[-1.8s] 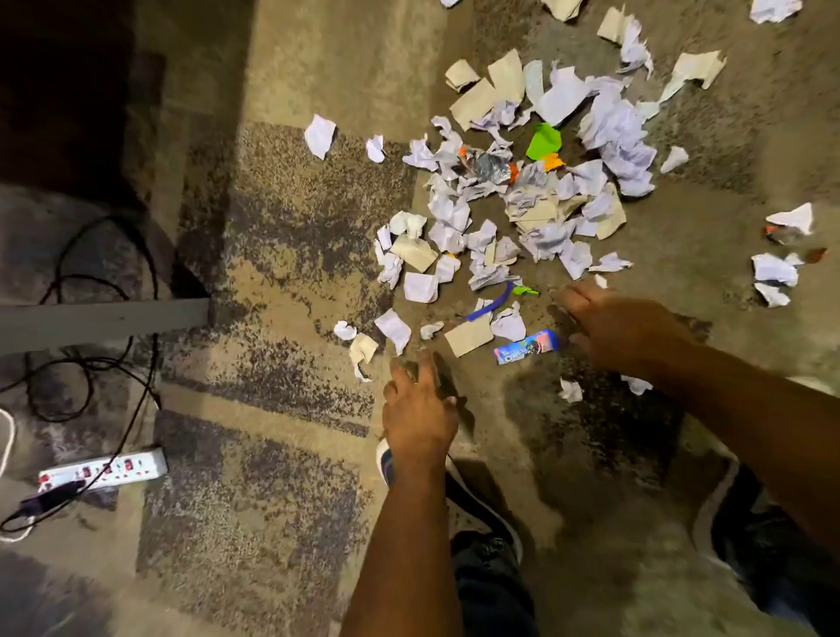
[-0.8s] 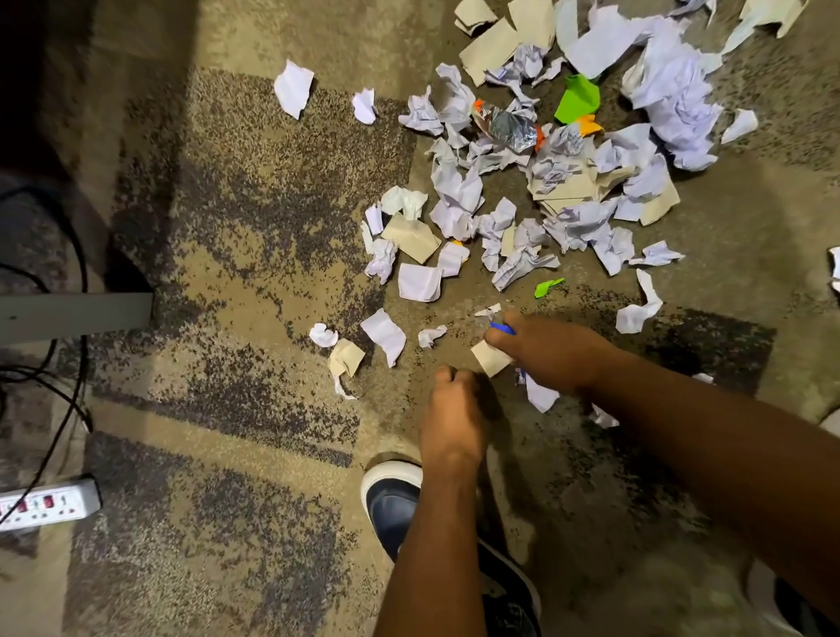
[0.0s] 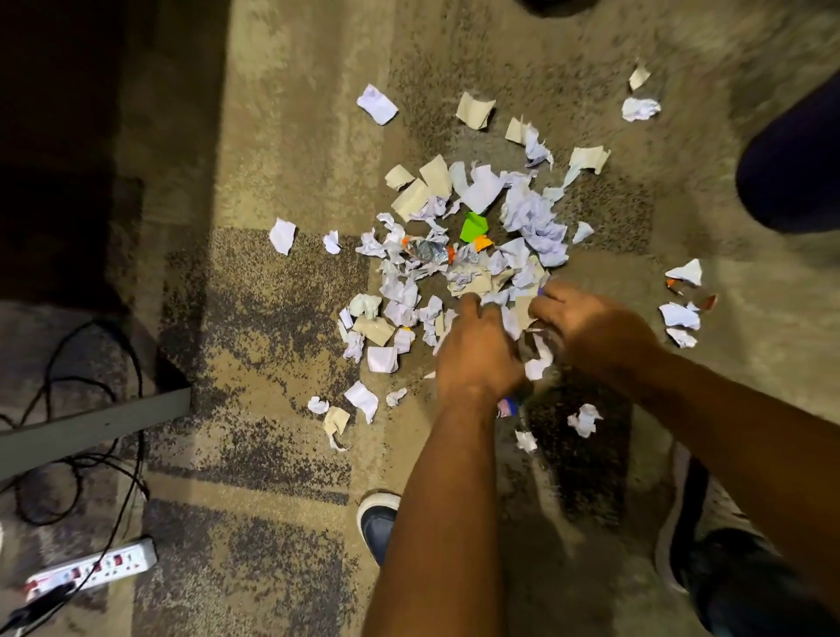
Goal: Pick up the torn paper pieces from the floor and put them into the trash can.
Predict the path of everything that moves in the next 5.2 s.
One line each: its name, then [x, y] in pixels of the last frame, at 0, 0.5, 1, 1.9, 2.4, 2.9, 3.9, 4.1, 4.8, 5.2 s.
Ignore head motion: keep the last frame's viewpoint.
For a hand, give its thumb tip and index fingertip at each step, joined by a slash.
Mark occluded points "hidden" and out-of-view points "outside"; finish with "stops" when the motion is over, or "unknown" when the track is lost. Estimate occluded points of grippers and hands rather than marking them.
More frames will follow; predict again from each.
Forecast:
beige cardboard piece: [522, 311] [694, 198] outside hidden hidden hidden hidden hidden hidden hidden
blue plastic strip: [563, 289] [688, 180] outside hidden hidden hidden hidden hidden hidden hidden
white and orange paper scraps: [682, 305] [682, 305] [682, 305] [682, 305] [682, 305] [673, 311] [652, 348] [691, 330] outside hidden
crumpled white paper ball: [584, 420] [584, 420] [584, 420] [584, 420] [584, 420] [596, 429] [609, 375] [653, 359] outside hidden
left hand: [510, 350]/[495, 317] [654, 190]/[661, 181] outside outside [654, 383]/[672, 329] [586, 441]/[611, 401] [607, 387]/[611, 364] [653, 380]/[659, 345] outside outside
right hand: [548, 326]/[541, 318] [722, 215]/[726, 204] outside outside [734, 321]/[736, 274] [684, 350]/[677, 271] [672, 358]/[658, 350] [700, 341]/[692, 330] outside outside

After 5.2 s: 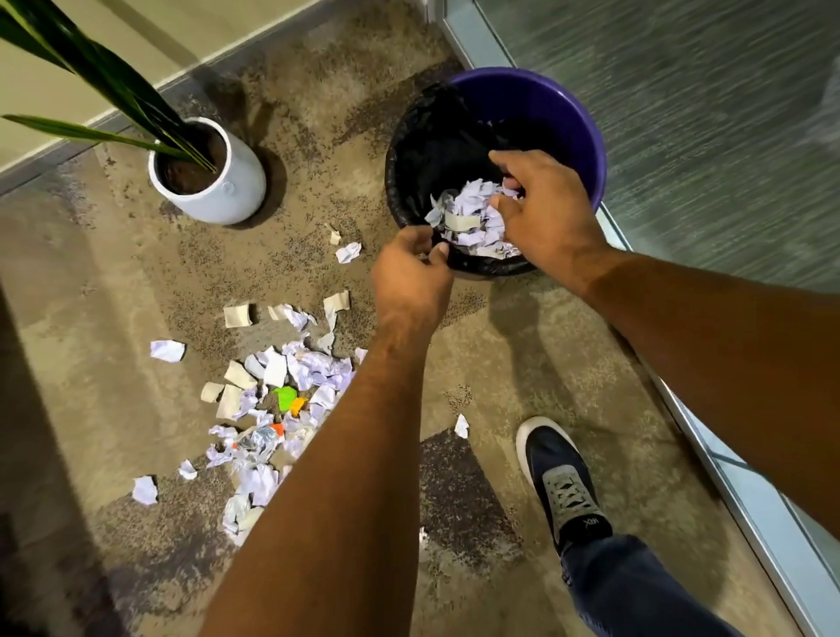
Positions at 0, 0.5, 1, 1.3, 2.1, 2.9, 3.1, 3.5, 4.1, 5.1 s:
twisted white paper strip: [387, 467] [387, 467] [387, 467] [387, 467] [385, 469] [387, 474] [381, 472] [374, 460] [374, 462] [511, 195]
left hand: [440, 245]/[432, 230] [367, 394]/[370, 387] [375, 499]/[355, 451] [390, 531]/[372, 497] [356, 527]/[350, 549] [392, 547]/[388, 546] [389, 548]/[389, 541] [387, 547]/[385, 540] [335, 500]/[332, 497] [461, 172]/[451, 175]
right hand: [501, 198]/[496, 146] [432, 348]/[420, 340] [450, 439]/[432, 413] [458, 442]/[450, 415] [380, 459]/[389, 447] [388, 481]/[390, 471] [383, 477]/[385, 468] [375, 463]/[376, 454] [375, 468]/[375, 457] [521, 181]/[534, 172]

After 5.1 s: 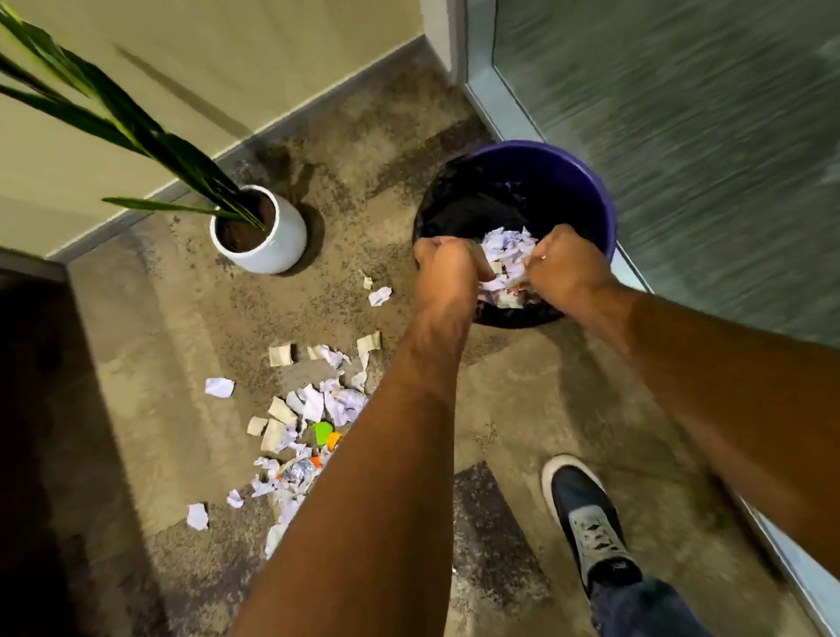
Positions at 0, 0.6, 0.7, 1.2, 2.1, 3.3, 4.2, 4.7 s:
crumpled lavender paper scraps: [405, 471] [405, 471] [405, 471] [405, 471] [405, 471] [402, 473] [391, 504] [406, 475]
bunch of crumpled white and beige paper: [345, 521] [345, 521] [345, 521] [345, 521] [345, 521] [337, 511] [347, 515] [319, 456]
left hand: [481, 257]/[472, 255] [478, 271]/[485, 267] [452, 296]/[458, 305] [385, 479]/[374, 455] [423, 559]/[427, 521] [375, 522]/[337, 504] [364, 548]/[354, 518] [323, 505]/[331, 481]
right hand: [536, 251]/[549, 241] [567, 261]/[557, 251] [542, 284]/[532, 280] [436, 431]/[435, 432] [443, 578]/[432, 562] [388, 492]/[399, 450] [402, 512]/[385, 492] [419, 486]/[401, 471]

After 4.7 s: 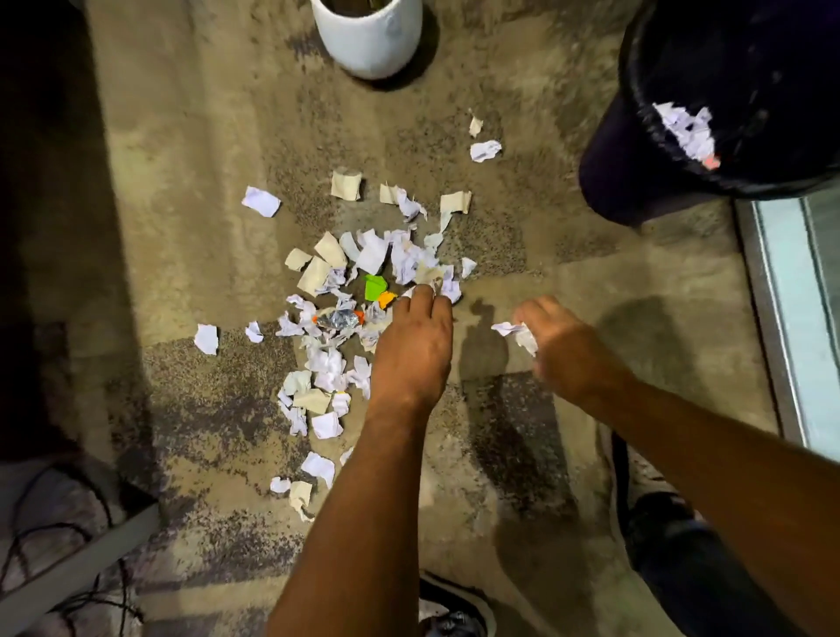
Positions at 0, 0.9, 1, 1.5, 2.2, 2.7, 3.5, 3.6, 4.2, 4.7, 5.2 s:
crumpled lavender paper scraps: [517, 335] outside hidden hidden hidden hidden hidden hidden hidden hidden hidden
bunch of crumpled white and beige paper: [427, 278] outside hidden hidden hidden hidden hidden hidden hidden hidden hidden
beige and white paper scraps: [297, 494] [297, 494] [297, 494] [297, 494] [297, 494] [297, 494] [274, 491] [285, 487] [320, 483] [349, 479] hidden
flat white paper piece: [319, 468] [319, 468] [319, 468] [319, 468] [319, 468] [319, 468] [319, 468] [318, 470] [341, 448] [360, 430] [376, 416]
left hand: [421, 335]/[435, 312] outside outside [630, 136]/[624, 143] [364, 392]/[325, 356] [359, 488]/[339, 462] [319, 507]/[294, 463] [309, 506]/[292, 467] [315, 476]/[305, 470] [352, 478]/[352, 462] [312, 481]/[291, 498]
right hand: [541, 348]/[518, 327] outside outside [760, 124]/[748, 125] [443, 364]/[434, 349] [394, 431]/[381, 416] [331, 478]/[294, 463] [340, 483]/[298, 474] [360, 450]/[344, 450] [362, 435]/[358, 431] [368, 420]/[373, 413]

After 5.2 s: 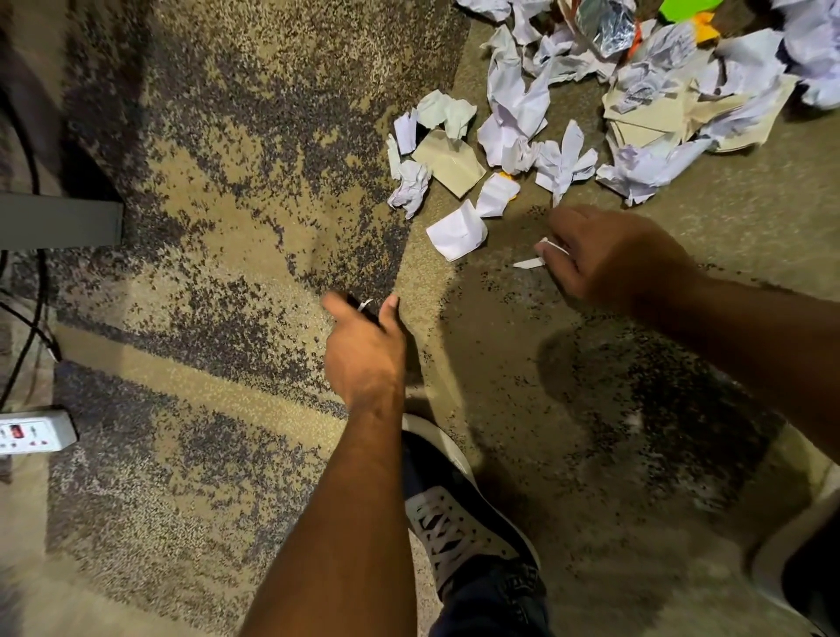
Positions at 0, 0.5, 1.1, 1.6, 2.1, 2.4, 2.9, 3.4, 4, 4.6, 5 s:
flat white paper piece: [551, 247] [596, 241] [570, 256] [552, 267] [590, 251] [616, 240] [659, 222] outside hidden hidden hidden
square white paper piece: [457, 231] [457, 231] [457, 231] [457, 231] [471, 232] [482, 251] [542, 280] outside hidden hidden hidden
left hand: [384, 297]/[340, 305] [380, 310]/[369, 313] [373, 322]/[366, 335] [467, 287]/[465, 284] [460, 268]/[446, 222] [452, 268]/[457, 242] [513, 297]/[519, 280] outside unknown
right hand: [546, 244]/[556, 238] [610, 215]/[617, 204] [574, 263]/[583, 264] [562, 268]/[559, 269] [523, 275]/[542, 257] [529, 274]/[533, 267] [672, 227]/[673, 215] outside unknown

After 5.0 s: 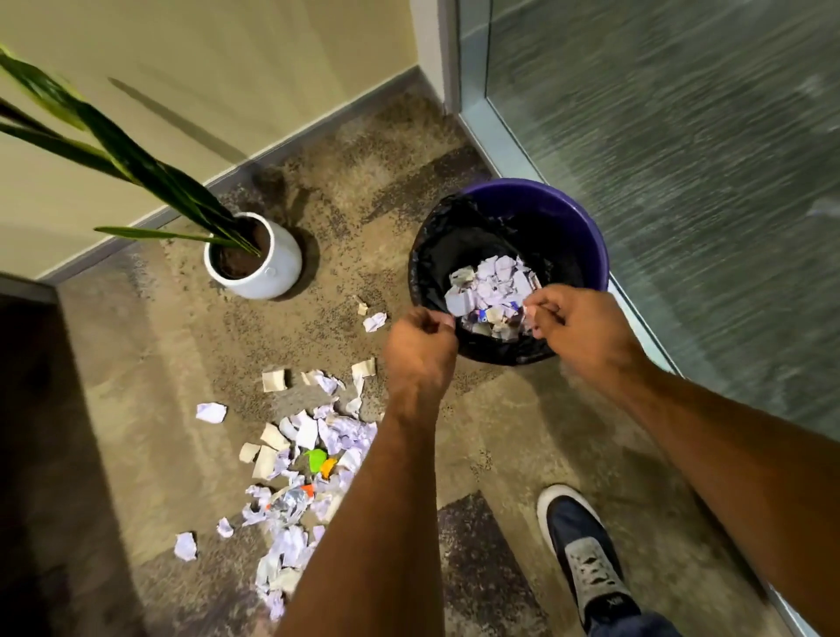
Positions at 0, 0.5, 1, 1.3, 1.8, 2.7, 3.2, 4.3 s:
bunch of white scraps and beige card: [274, 586] [274, 586] [274, 586] [274, 586] [274, 586] [273, 580] [277, 573] [195, 452]
bunch of crumpled white paper: [288, 552] [288, 552] [288, 552] [288, 552] [288, 552] [288, 564] [300, 561] [246, 435]
left hand: [450, 317]/[452, 322] [263, 485]/[256, 518] outside/[186, 607] outside/[239, 625] [291, 635]/[252, 599] [269, 604]/[270, 585] [264, 600]/[267, 587] [143, 479]/[157, 459]
right hand: [536, 309]/[525, 306] [380, 504]/[371, 480] [275, 576]/[260, 549] [295, 593]/[274, 561] [297, 603]/[253, 571] [306, 590]/[270, 572] [307, 562]/[290, 556] [238, 443]/[229, 429]

